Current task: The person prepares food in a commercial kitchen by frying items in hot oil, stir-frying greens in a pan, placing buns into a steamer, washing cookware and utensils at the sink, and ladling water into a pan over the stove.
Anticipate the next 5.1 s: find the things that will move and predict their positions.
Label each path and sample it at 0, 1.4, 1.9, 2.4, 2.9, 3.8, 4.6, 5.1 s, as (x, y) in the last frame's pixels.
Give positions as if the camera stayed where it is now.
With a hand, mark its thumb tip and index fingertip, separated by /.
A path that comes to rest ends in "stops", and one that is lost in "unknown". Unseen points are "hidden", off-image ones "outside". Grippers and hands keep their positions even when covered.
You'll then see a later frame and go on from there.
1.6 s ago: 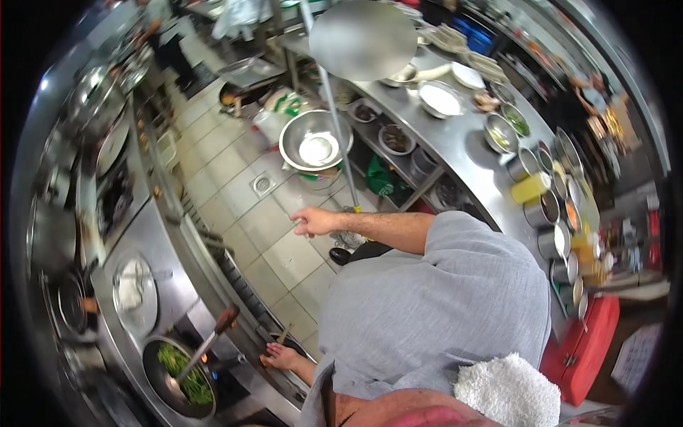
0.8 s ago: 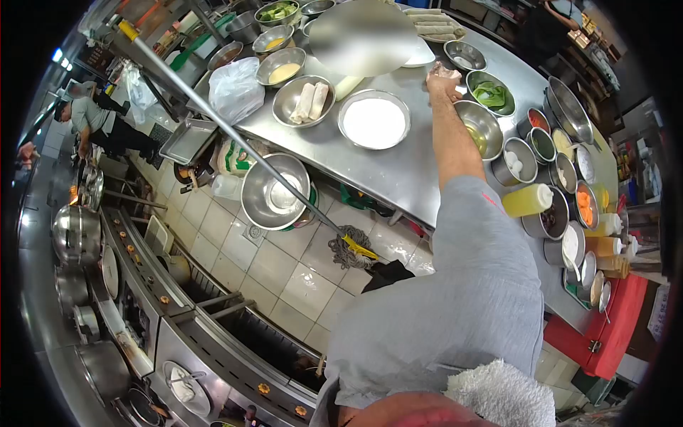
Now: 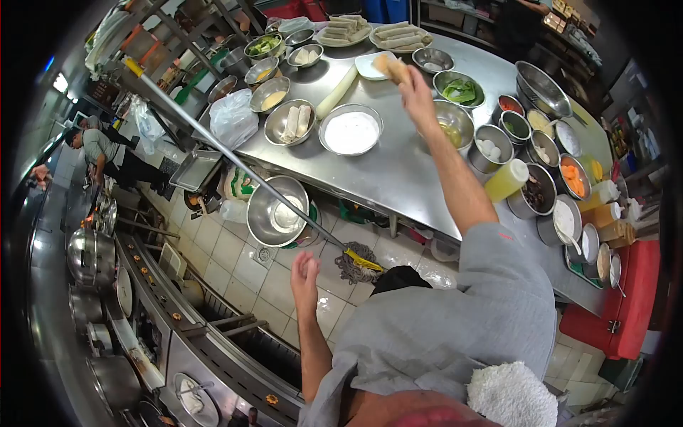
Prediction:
chicken leg quarter: (391, 69) (537, 371) outside outside outside outside outside outside
brown sauce squeeze bottle: (618, 241) (620, 233) (663, 229) outside outside outside (632, 231) hidden
left hand: (311, 262)/(304, 251) (476, 374)/(478, 347) (467, 425)/(473, 400) outside outside outside outside outside
right hand: (402, 85)/(408, 68) (622, 235)/(633, 225) unknown

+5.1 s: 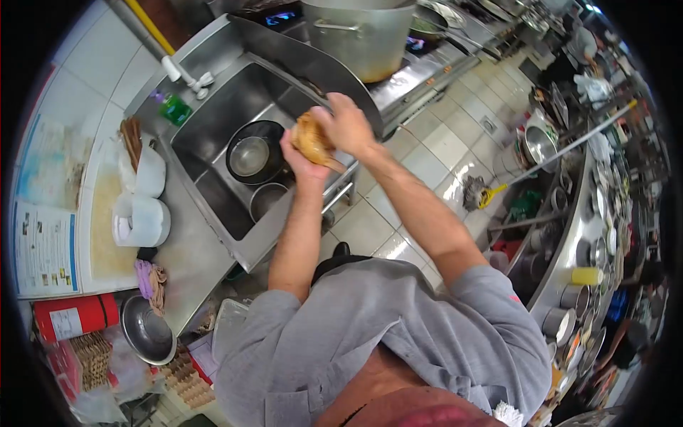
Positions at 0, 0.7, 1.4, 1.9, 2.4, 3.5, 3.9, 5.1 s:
chicken leg quarter: (312, 140) (300, 111) (499, 131) (508, 118) (493, 93) (463, 38) outside outside
left hand: (283, 135)/(308, 117) (276, 116)/(302, 98) (506, 112)/(508, 114) (517, 101)/(515, 102) (492, 72)/(495, 74) (452, 61)/(451, 59) (415, 176)/(408, 186) (439, 181)/(434, 195)
right hand: (319, 109)/(331, 101) (278, 119)/(292, 98) (523, 127)/(513, 121) (518, 99)/(520, 101) (500, 71)/(498, 64) (486, 38)/(479, 28) outside outside

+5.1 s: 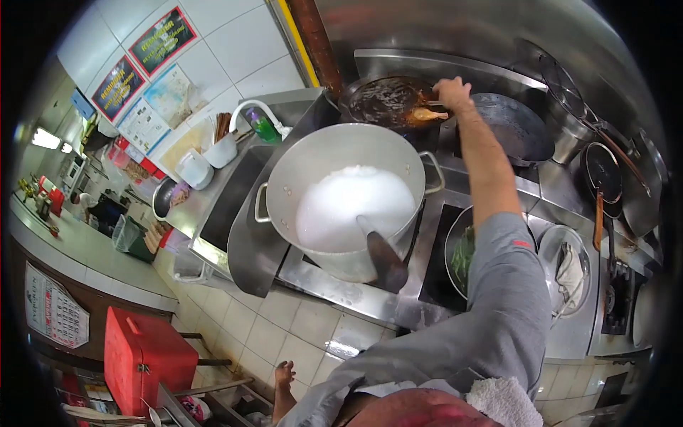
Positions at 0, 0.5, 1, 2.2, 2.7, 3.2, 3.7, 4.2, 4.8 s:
left hand: (290, 362)/(286, 362) (248, 338)/(248, 336) unknown
right hand: (442, 94)/(437, 90) outside unknown

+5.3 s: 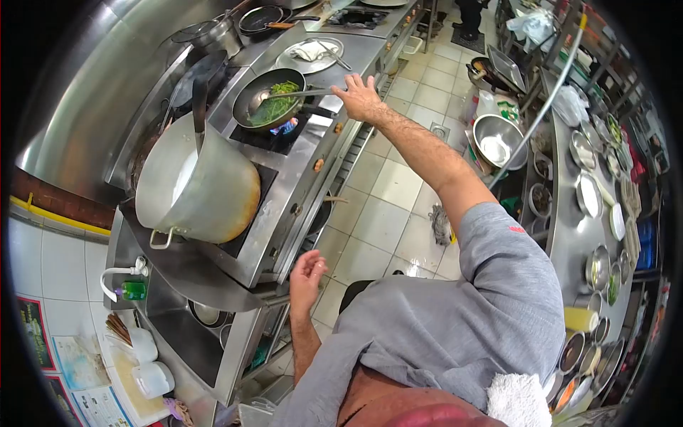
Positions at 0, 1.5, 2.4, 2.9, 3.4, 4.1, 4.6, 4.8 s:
black-handled frying pan: (269, 99) (269, 99) (269, 99) (263, 95) (299, 100) (426, 124) (457, 150) (458, 148)
metal ladle with wooden handle: (299, 94) (302, 76) (304, 64) (316, 67) (364, 70) (472, 125) (522, 175) (497, 200)
stir-fried greens: (275, 104) (275, 104) (275, 104) (275, 96) (305, 103) (425, 140) (461, 170) (462, 164)
left hand: (319, 263)/(315, 252) (318, 166)/(329, 164) (316, 171)/(316, 169) (296, 106)/(307, 105) (348, 143)/(340, 144) (422, 206)/(415, 201) (446, 224)/(441, 219) (446, 217)/(442, 211)
right hand: (349, 106)/(335, 89) (351, 89)/(335, 83) (357, 76)/(341, 69) (358, 75)/(337, 74) (405, 113)/(391, 99) (491, 199)/(490, 174) (521, 240)/(523, 219) (482, 259)/(489, 237)

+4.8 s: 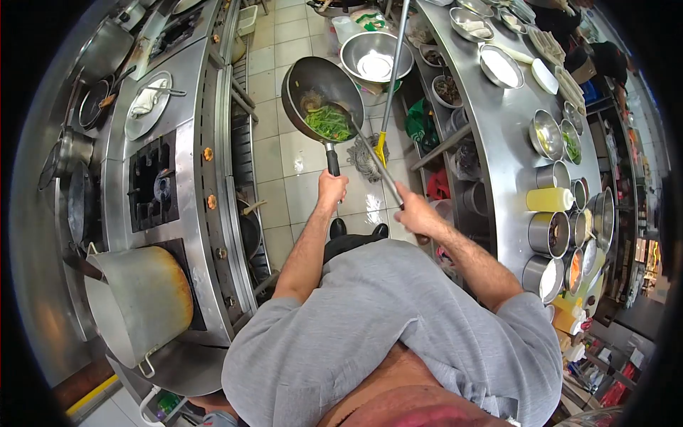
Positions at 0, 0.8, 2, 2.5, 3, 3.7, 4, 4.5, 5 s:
black-handled frying pan: (322, 100) (335, 84) (558, 39) (540, 19) (536, 20) (542, 24) (548, 30) (567, 40) (575, 49)
metal ladle with wooden handle: (374, 158) (366, 127) (589, 91) (570, 88) (565, 100) (563, 100) (574, 84) (575, 88) (581, 89)
stir-fried greens: (329, 122) (315, 71) (578, 46) (563, 70) (553, 77) (545, 83) stops
left hand: (346, 180)/(339, 177) (338, 174)/(332, 170) (532, 78)/(527, 72) (521, 56)/(516, 52) (517, 54)/(512, 49) (519, 57)/(515, 52) (521, 62)/(517, 56) (529, 67)/(527, 61) (532, 70)/(531, 65)
right hand: (401, 212)/(399, 182) (394, 168)/(384, 150) (589, 114)/(584, 106) (564, 103)/(564, 102) (559, 121)/(559, 116) (559, 141)/(565, 128) (571, 127)/(577, 111) (582, 140)/(584, 121) (596, 149)/(594, 125)

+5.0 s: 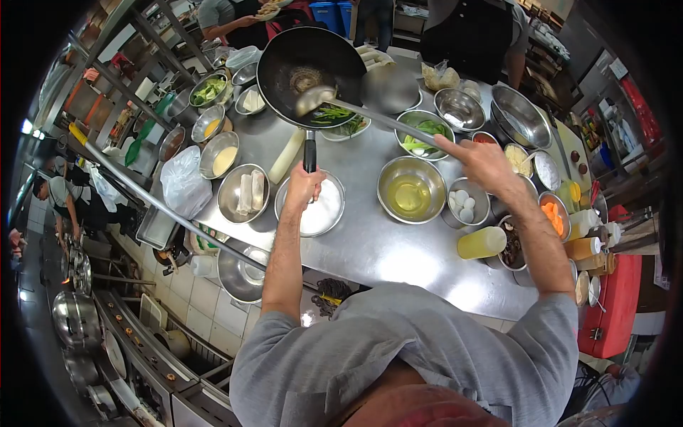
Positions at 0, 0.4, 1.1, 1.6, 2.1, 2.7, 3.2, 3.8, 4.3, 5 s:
black-handled frying pan: (312, 78) (315, 70) (312, 69) (313, 67) (305, 73) (250, 236) outside outside outside outside
metal ladle with wooden handle: (379, 117) (388, 95) (391, 102) (403, 138) (404, 148) (416, 235) outside outside outside outside
left hand: (324, 174)/(317, 170) (318, 170)/(312, 167) (304, 160)/(299, 156) (299, 159)/(294, 155) (299, 162)/(293, 157) (343, 315)/(331, 314) outside outside outside outside
right hand: (472, 162)/(439, 137) (446, 155)/(427, 124) (457, 164)/(433, 133) (462, 182)/(436, 155) (465, 195)/(442, 170) (433, 297)/(413, 264) outside outside outside outside

